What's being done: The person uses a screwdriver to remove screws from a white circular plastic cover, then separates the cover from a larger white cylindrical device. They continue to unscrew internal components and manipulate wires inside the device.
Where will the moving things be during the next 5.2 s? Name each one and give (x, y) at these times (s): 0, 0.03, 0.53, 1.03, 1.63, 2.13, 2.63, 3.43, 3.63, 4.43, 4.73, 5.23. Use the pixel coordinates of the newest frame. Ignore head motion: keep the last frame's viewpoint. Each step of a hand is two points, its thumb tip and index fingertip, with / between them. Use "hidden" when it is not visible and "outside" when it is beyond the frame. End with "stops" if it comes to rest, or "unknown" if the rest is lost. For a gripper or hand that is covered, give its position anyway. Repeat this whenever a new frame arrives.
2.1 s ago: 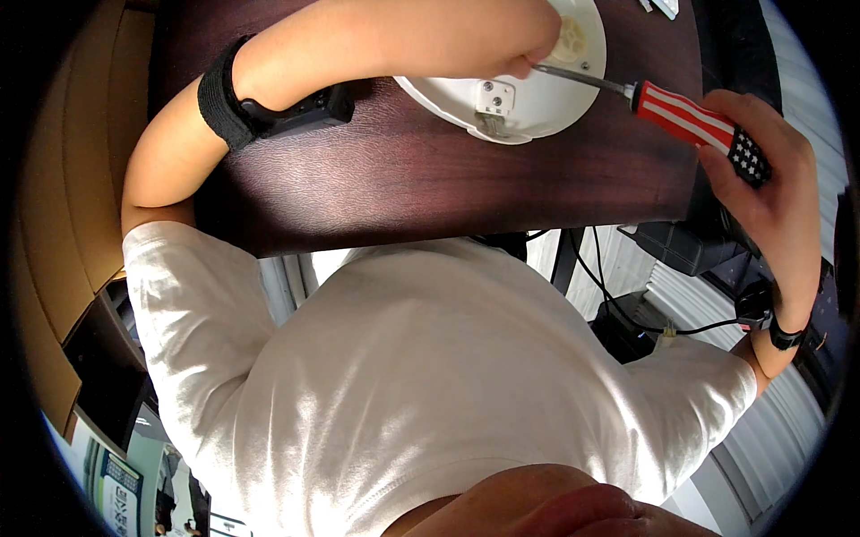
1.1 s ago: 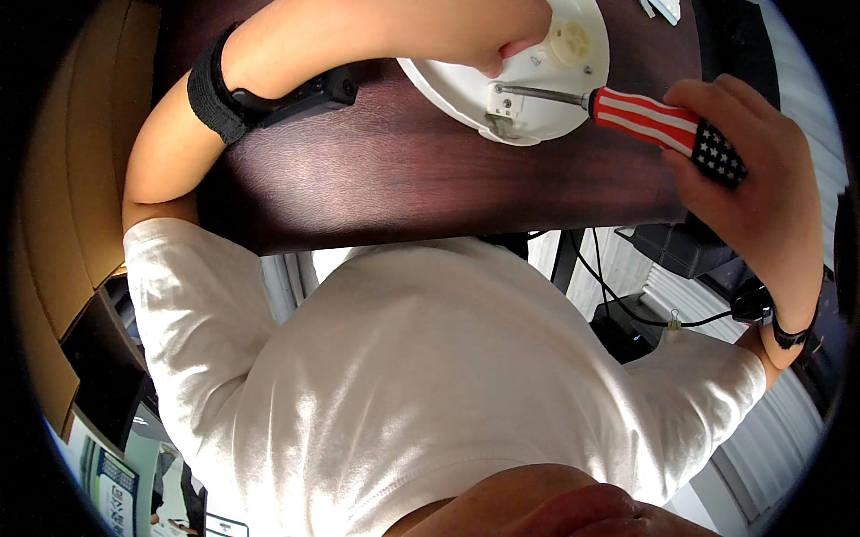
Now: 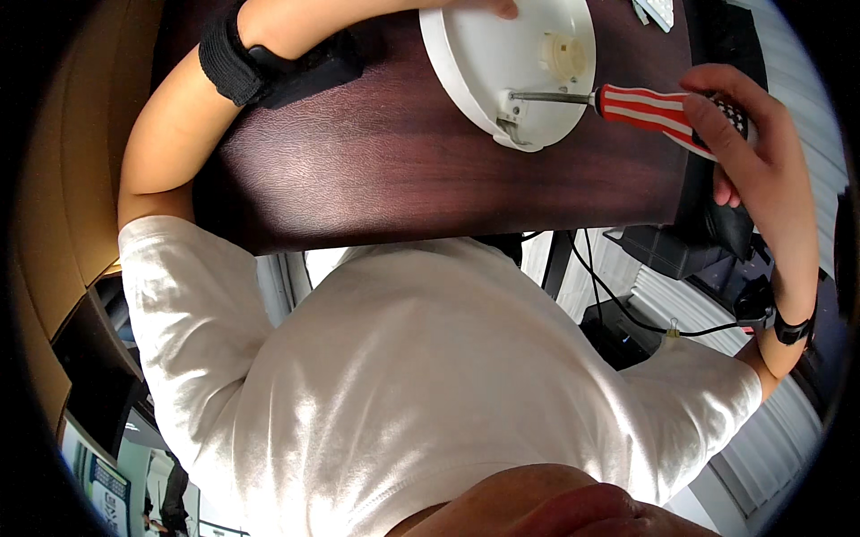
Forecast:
screwdriver with stars-and-stripes handle: (637, 107) (636, 107) (635, 109) (634, 98) (630, 142) (633, 120) (629, 118) (626, 127) (622, 133) (597, 114) (609, 125) (609, 140)
white circular plastic cover: (509, 59) (507, 59) (506, 59) (506, 59) (507, 61) (510, 60) (510, 58) (514, 70) (519, 73) (483, 57) stops
left hand: outside outside outside outside outside (500, 2)/outside (498, 0)/outside (506, 11)/outside (525, 20)/outside (463, 21)/outside (470, 27)/outside (482, 16)/outside
right hand: (691, 102)/(674, 83) (690, 109)/(676, 88) (707, 148)/(699, 84) (730, 122)/(720, 59) (682, 185)/(662, 115) (696, 155)/(674, 96) (683, 158)/(676, 102) (675, 151)/(669, 109) (670, 182)/(690, 154) (636, 132)/(657, 133) (630, 117)/(655, 157) (647, 181)/(649, 170)

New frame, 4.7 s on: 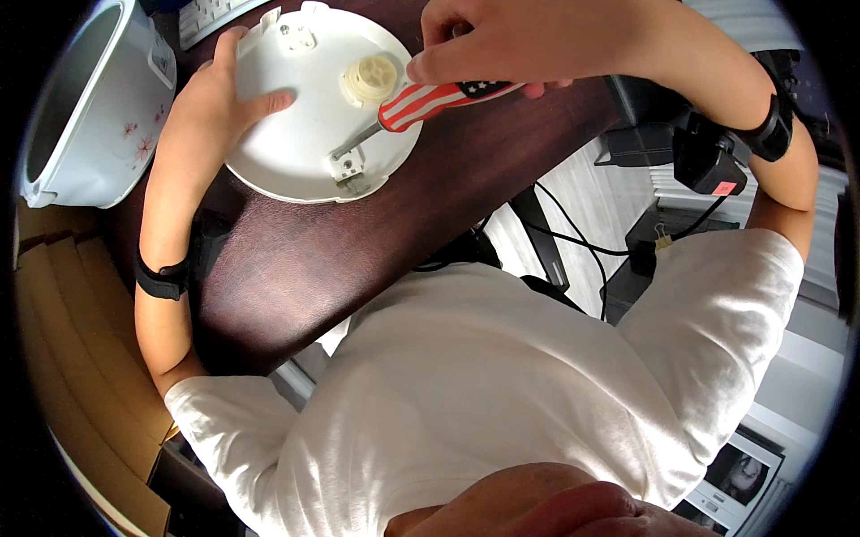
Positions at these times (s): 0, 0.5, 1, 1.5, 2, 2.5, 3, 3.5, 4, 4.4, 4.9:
screwdriver with stars-and-stripes handle: (413, 105) (439, 114) (396, 100) (382, 78) (388, 68) (397, 62) (382, 32) (357, 30) (388, 131) (451, 145) (436, 126)
white circular plastic cover: (322, 103) (324, 101) (283, 73) (273, 68) (277, 75) (283, 76) (278, 78) (288, 75) (293, 113) (311, 107) (300, 101)
left hand: (284, 92)/(250, 32) (287, 74)/(239, 45) (189, 37)/(194, 21) (179, 29)/(184, 18) (180, 18)/(196, 11) (184, 10)/(197, 4) (192, 16)/outside (239, 45)/(176, 11) (246, 136)/(160, 44) (264, 124)/(178, 26) (249, 122)/(189, 24)
right hand: (425, 75)/(511, 87) (516, 127)/(527, 103) (442, 114)/(449, 86) (429, 78)/(442, 67) (424, 69)/(431, 49) (436, 69)/(440, 44) (440, 25)/outside outside (531, 88)/(495, 22) (562, 122)/(539, 77) (531, 160)/(508, 124)

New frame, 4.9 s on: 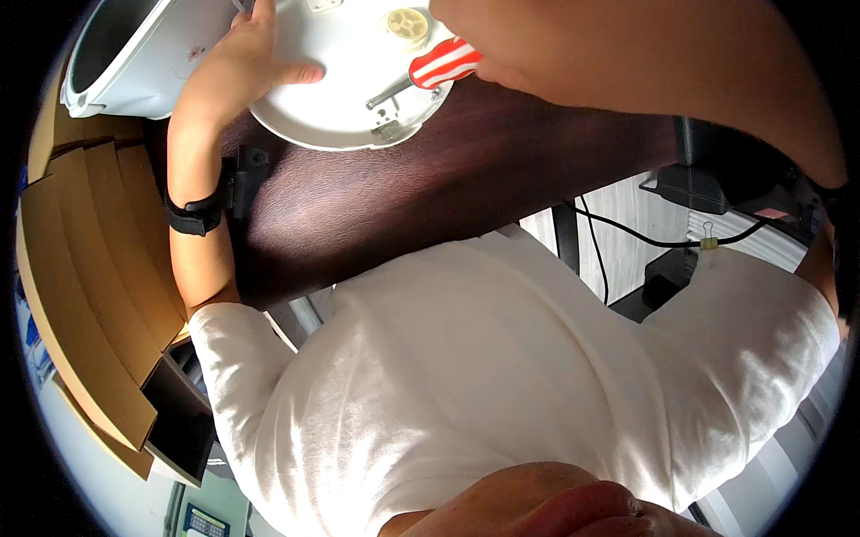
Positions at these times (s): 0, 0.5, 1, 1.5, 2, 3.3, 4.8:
screwdriver with stars-and-stripes handle: (437, 66) (446, 60) (461, 50) (470, 75) (449, 68) (474, 84) (465, 78)
white circular plastic cover: (353, 62) (358, 70) (361, 81) (362, 84) (361, 84) (371, 85) (346, 54)
left hand: (310, 72)/outside (315, 77)/outside (319, 72)/outside (317, 72)/(272, 1) (319, 73)/(273, 0) (323, 56)/outside (283, 33)/outside
right hand: (500, 92)/(486, 69) (524, 46)/(516, 26) (519, 29)/(522, 12) (530, 78)/(510, 48) (502, 63)/(481, 30) (527, 86)/(518, 56) (491, 101)/(487, 70)

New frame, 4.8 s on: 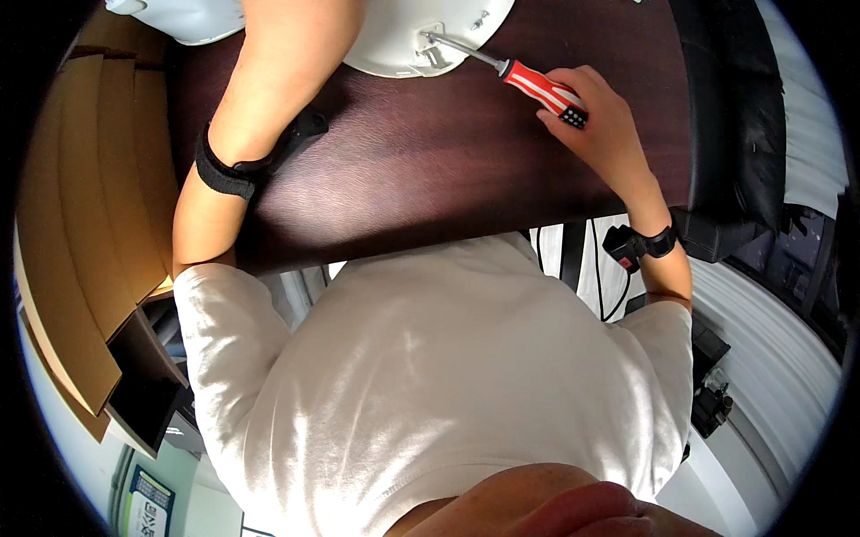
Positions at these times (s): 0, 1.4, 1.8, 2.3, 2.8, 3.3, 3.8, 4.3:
screwdriver with stars-and-stripes handle: (524, 79) (529, 90) (557, 86) (561, 83) (566, 81) (564, 77) (562, 70) (581, 78)
white circular plastic cover: (418, 19) (428, 18) (426, 18) (427, 16) (424, 21) (423, 33) (460, 48) (441, 37)
left hand: outside outside outside outside outside outside (456, 27)/(468, 2) (432, 14)/(429, 9)
right hand: (543, 109)/(548, 78) (552, 120)/(552, 84) (576, 119)/(580, 83) (587, 114)/(585, 79) (592, 110)/(589, 75) (586, 110)/(585, 74) (585, 106)/(581, 67) (606, 114)/(599, 75)

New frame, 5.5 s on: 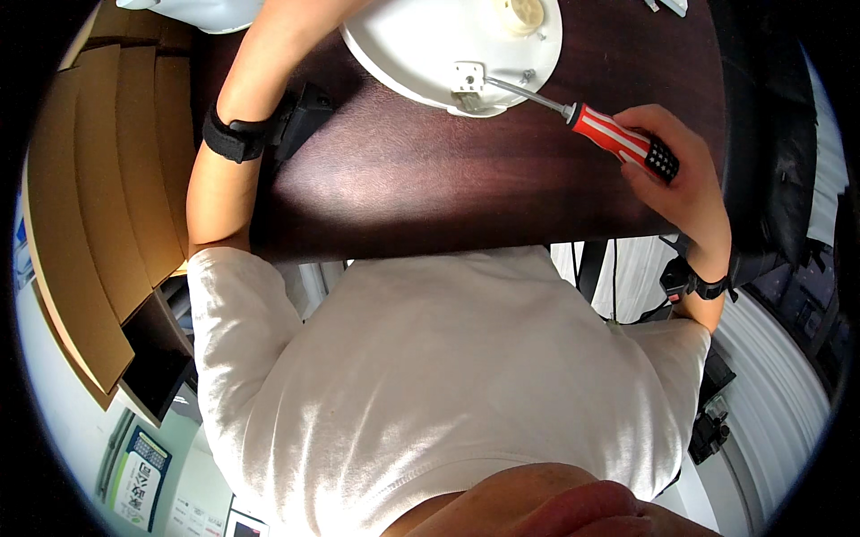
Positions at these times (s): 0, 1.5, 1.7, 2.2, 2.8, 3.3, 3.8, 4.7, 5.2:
screwdriver with stars-and-stripes handle: (597, 128) (566, 126) (565, 127) (558, 137) (562, 136) (555, 144) stops
white circular plastic cover: (453, 35) (469, 33) (468, 33) (468, 32) (463, 35) (469, 34) stops
right hand: (630, 165)/(619, 121) (595, 166)/(590, 125) (596, 166)/(590, 124) (584, 175)/(579, 135) (624, 144)/(577, 141) (581, 180)/(582, 145) (598, 181)/(578, 162) (588, 175)/(582, 139) (596, 159)/(558, 150)

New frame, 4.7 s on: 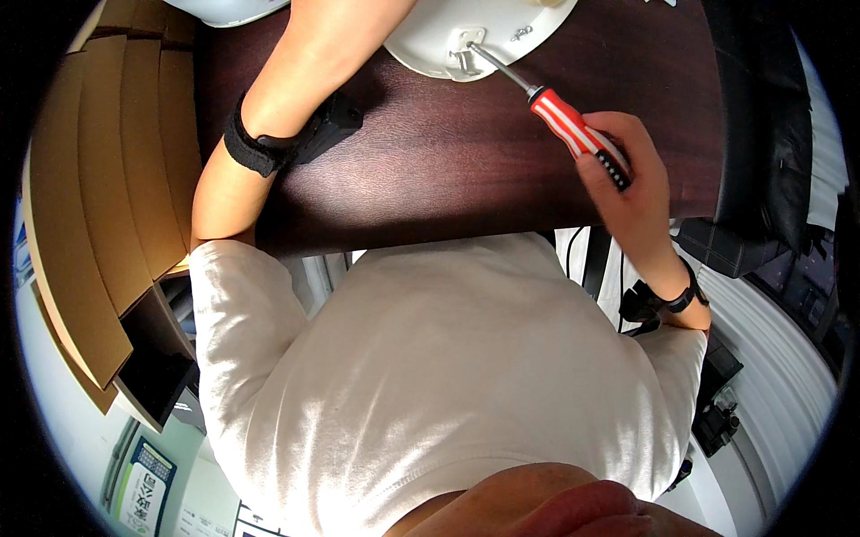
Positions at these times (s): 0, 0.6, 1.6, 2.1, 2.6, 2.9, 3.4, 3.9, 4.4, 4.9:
screwdriver with stars-and-stripes handle: (559, 118) (560, 123) (546, 89) (548, 86) (549, 84) (546, 85) (539, 87) (540, 89) (545, 77) (546, 79)
white circular plastic cover: (474, 16) (481, 15) hidden hidden (441, 15) (455, 2) stops
right hand: (595, 153)/(587, 118) (602, 137)/(563, 131) (571, 119)/(574, 97) (588, 98)/(564, 106) (560, 105)/(572, 82) (593, 87)/(568, 99) (560, 110)/(569, 84) (569, 103)/(553, 102) (560, 100)/(570, 75) (565, 106)/(579, 78)

